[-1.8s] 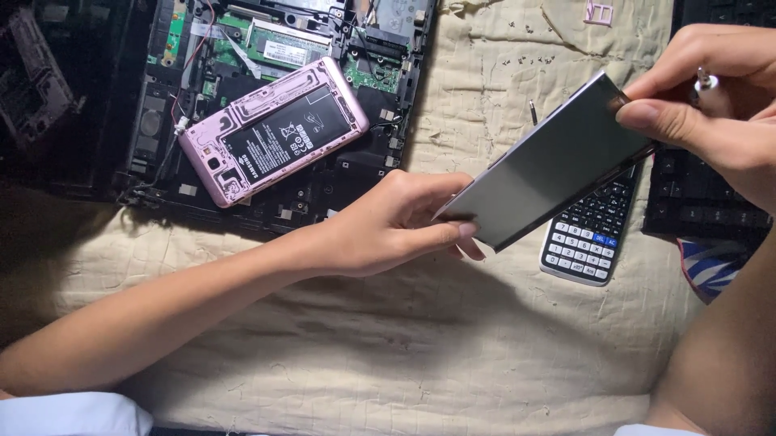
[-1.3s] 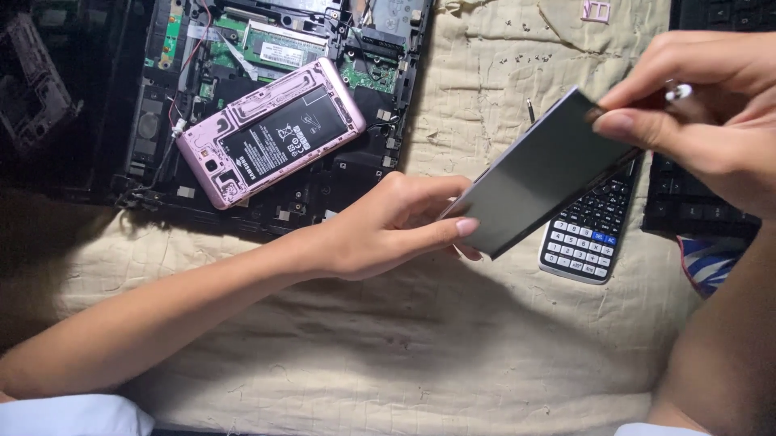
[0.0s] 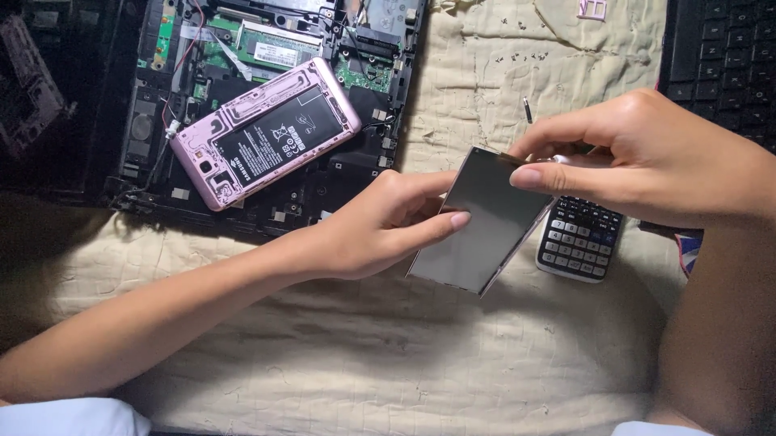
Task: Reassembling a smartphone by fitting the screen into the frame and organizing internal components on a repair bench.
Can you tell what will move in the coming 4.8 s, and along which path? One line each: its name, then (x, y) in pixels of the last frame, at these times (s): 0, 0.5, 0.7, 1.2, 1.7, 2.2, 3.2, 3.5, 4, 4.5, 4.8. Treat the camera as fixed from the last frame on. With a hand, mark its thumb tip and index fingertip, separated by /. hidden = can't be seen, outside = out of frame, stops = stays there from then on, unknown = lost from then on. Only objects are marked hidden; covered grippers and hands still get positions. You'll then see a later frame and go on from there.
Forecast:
phone LCD screen with flex cable: (481, 222) (480, 218) (484, 217) (485, 215) (483, 220) (482, 225) (476, 230) (471, 207) (449, 144) (452, 152) (429, 188)
small white screwdriver: (570, 160) (569, 159) (592, 139) (607, 128) (593, 136) (585, 144) (583, 144) (597, 126) (539, 127) (545, 112) (527, 134)
left hand: (466, 220)/(496, 202) (466, 219)/(497, 200) (466, 217)/(496, 199) (465, 217)/(489, 208) (466, 217)/(489, 208) (464, 220)/(473, 222) (463, 216)/(436, 228) (454, 183)/(481, 174) (432, 156)/(443, 115) (436, 162)/(449, 117) (412, 139)/(431, 129)
right hand: (524, 186)/(512, 183) (525, 192)/(541, 197) (530, 175)/(548, 168) (535, 150)/(547, 151) (532, 165)/(543, 165) (528, 174)/(542, 171) (529, 171)/(542, 170) (530, 134)/(520, 124) (468, 133)/outside (479, 93)/(504, 126) (452, 134)/(475, 162)

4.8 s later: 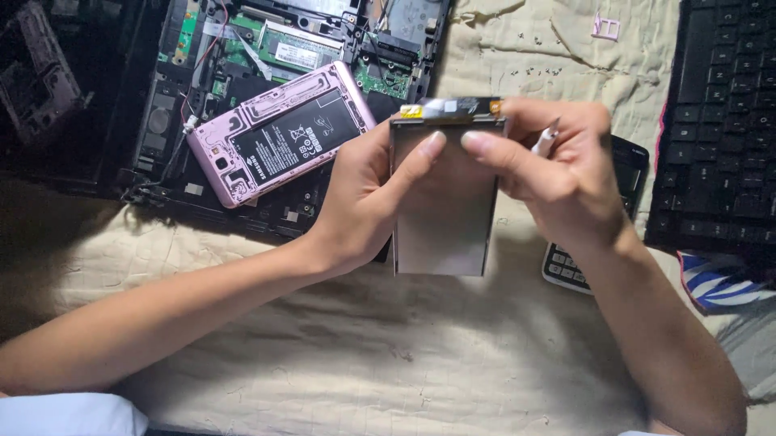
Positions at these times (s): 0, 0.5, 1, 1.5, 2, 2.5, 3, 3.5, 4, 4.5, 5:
phone LCD screen with flex cable: (445, 191) (437, 199) (440, 200) (485, 154) (543, 124) (662, 81) (587, 101) (509, 125) (486, 239) (504, 127) (550, 152)
pink Samsung back cover: hidden hidden hidden hidden (595, 147) (704, 130) (622, 156) hidden hidden hidden (536, 118)
small white screwdriver: (546, 143) (505, 151) (509, 151) (567, 119) (641, 93) hidden hidden hidden hidden (665, 123) (728, 107)
left hand: (432, 143)/(449, 134) (425, 139)/(445, 138) (425, 141)/(446, 136) (458, 160)/(431, 190) (479, 205)/(450, 218) (484, 269)/(494, 264) (473, 181)/(488, 171) (459, 172)/(439, 202) (472, 216)/(460, 229) (451, 173)/(427, 202) (468, 195)/(469, 173)
right hand: (471, 140)/(492, 168) (441, 142)/(481, 184) (450, 137)/(470, 180) (508, 90)/(527, 144) (576, 52)/(608, 104) outside (683, 25)/(715, 39) (565, 45)/(569, 68) (486, 204)/(497, 191) (549, 124)/(600, 26) (594, 136)/(643, 61)

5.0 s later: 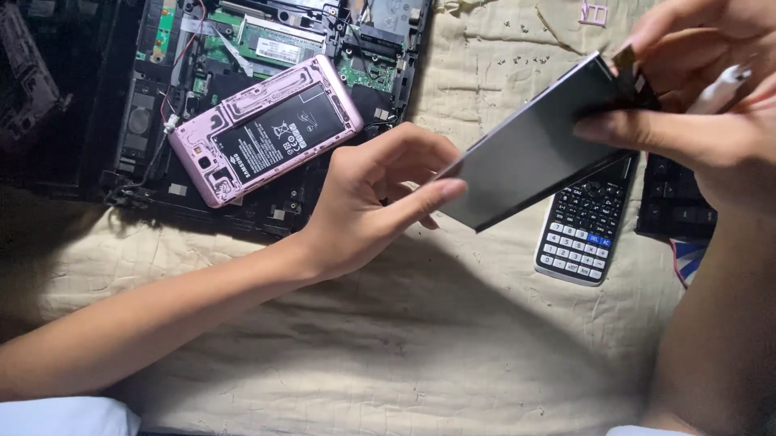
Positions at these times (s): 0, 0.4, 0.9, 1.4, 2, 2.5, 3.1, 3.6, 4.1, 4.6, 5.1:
phone LCD screen with flex cable: (540, 143) (533, 142) (525, 237) (498, 233) (491, 175) (445, 165) (392, 111) (418, 73) (419, 77) (437, 102) (421, 90)
pink Samsung back cover: (524, 109) (533, 125) (476, 178) (463, 199) (411, 193) (380, 146) hidden hidden hidden hidden hidden
small white screwdriver: (718, 92) (758, 106) hidden hidden (597, 194) (528, 184) (478, 163) (532, 153) (500, 155) (600, 78) (555, 105)
left hand: (457, 190)/(457, 167) (443, 174)/(444, 166) (449, 217)/(449, 110) (428, 195)/(472, 147) (448, 196)/(463, 195) (445, 181)/(447, 159) (398, 111)/(398, 89) (398, 114)/(409, 124) (392, 107)/(385, 112) (421, 150)/(442, 181) (405, 143)/(441, 169)
right hand: (584, 126)/(631, 48) (598, 114)/(665, 76) (556, 207)/(540, 191) (540, 209)/(512, 181) (478, 185)/(500, 168) (457, 166)/(487, 163) (437, 171)/(456, 184) (474, 129)/(513, 155) (444, 159)/(468, 180) (530, 52)/(541, 91) (487, 107)/(499, 125)

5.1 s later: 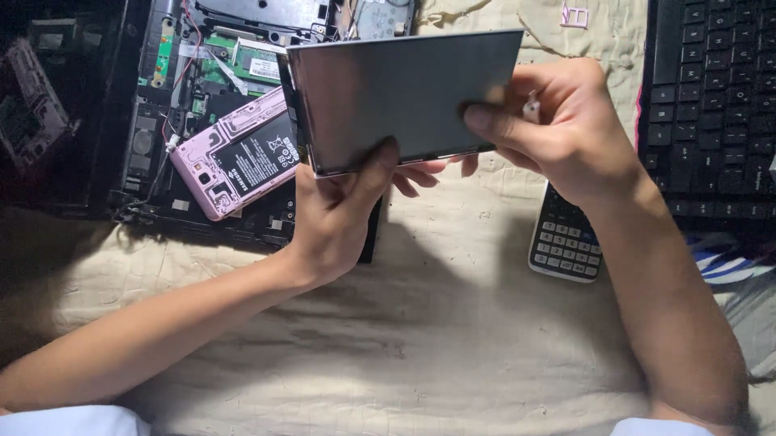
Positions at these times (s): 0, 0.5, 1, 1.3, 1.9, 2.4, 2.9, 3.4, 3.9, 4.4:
phone LCD screen with flex cable: (403, 102) (488, 123) (510, 170) (500, 144) (445, 107) (398, 154) (431, 128) (430, 123) (452, 142) (501, 138)
small white screwdriver: (532, 109) (617, 95) (613, 127) (618, 90) (532, 110) (474, 167) (489, 155) (504, 142) (544, 127) (627, 108)
left hand: (388, 152)/(426, 175) (419, 174)/(405, 178) (453, 212)/(456, 207) (442, 197)/(425, 216) (417, 167)/(389, 206) (361, 121)/(369, 148) (412, 154)/(417, 142) (417, 157)/(406, 164) (427, 170)/(423, 171) (455, 221)/(453, 213)
right hand: (468, 114)/(481, 130) (548, 127)/(552, 123) (555, 147)/(581, 168) (543, 92)/(562, 115) (485, 78)/(509, 131) (431, 145)/(434, 155) (462, 116)/(485, 163) (463, 103)/(506, 162) (483, 94)/(535, 146) (550, 75)/(568, 105)

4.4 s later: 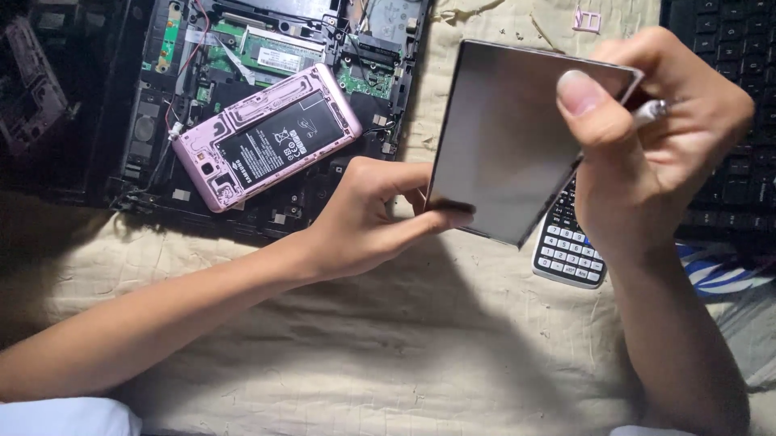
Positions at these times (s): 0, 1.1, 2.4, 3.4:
phone LCD screen with flex cable: (515, 139) (452, 170) (331, 86) (338, 89)
small white screwdriver: (646, 114) (604, 166) (451, 171) (446, 170)
left hand: (463, 222)/(462, 214) (453, 195)/(442, 181) (364, 88)/(392, 81) (345, 73)/(374, 30)
right hand: (570, 77)/(584, 109) (484, 159)/(506, 144) (392, 176)/(422, 200) (390, 182)/(416, 201)

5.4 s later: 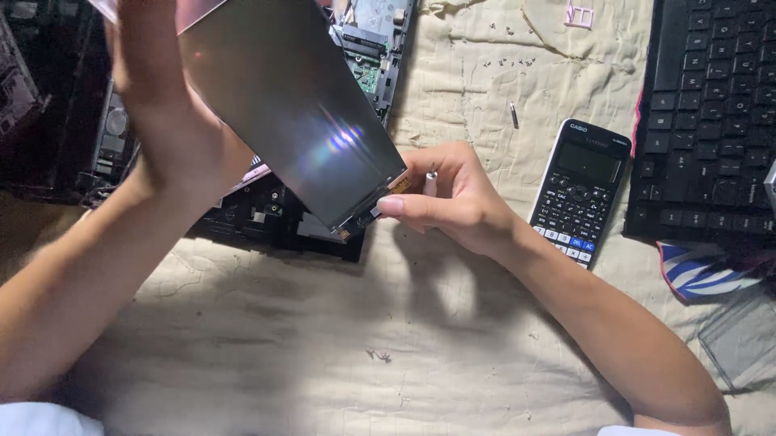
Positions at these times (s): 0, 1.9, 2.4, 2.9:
phone LCD screen with flex cable: (291, 107) (275, 124) (285, 112) (306, 129)
small white screwdriver: (430, 184) (423, 185) (431, 170) (429, 167)
right hand: (385, 208)/(384, 212) (369, 207)/(389, 218) (375, 182)/(396, 199) (374, 176)/(393, 192)

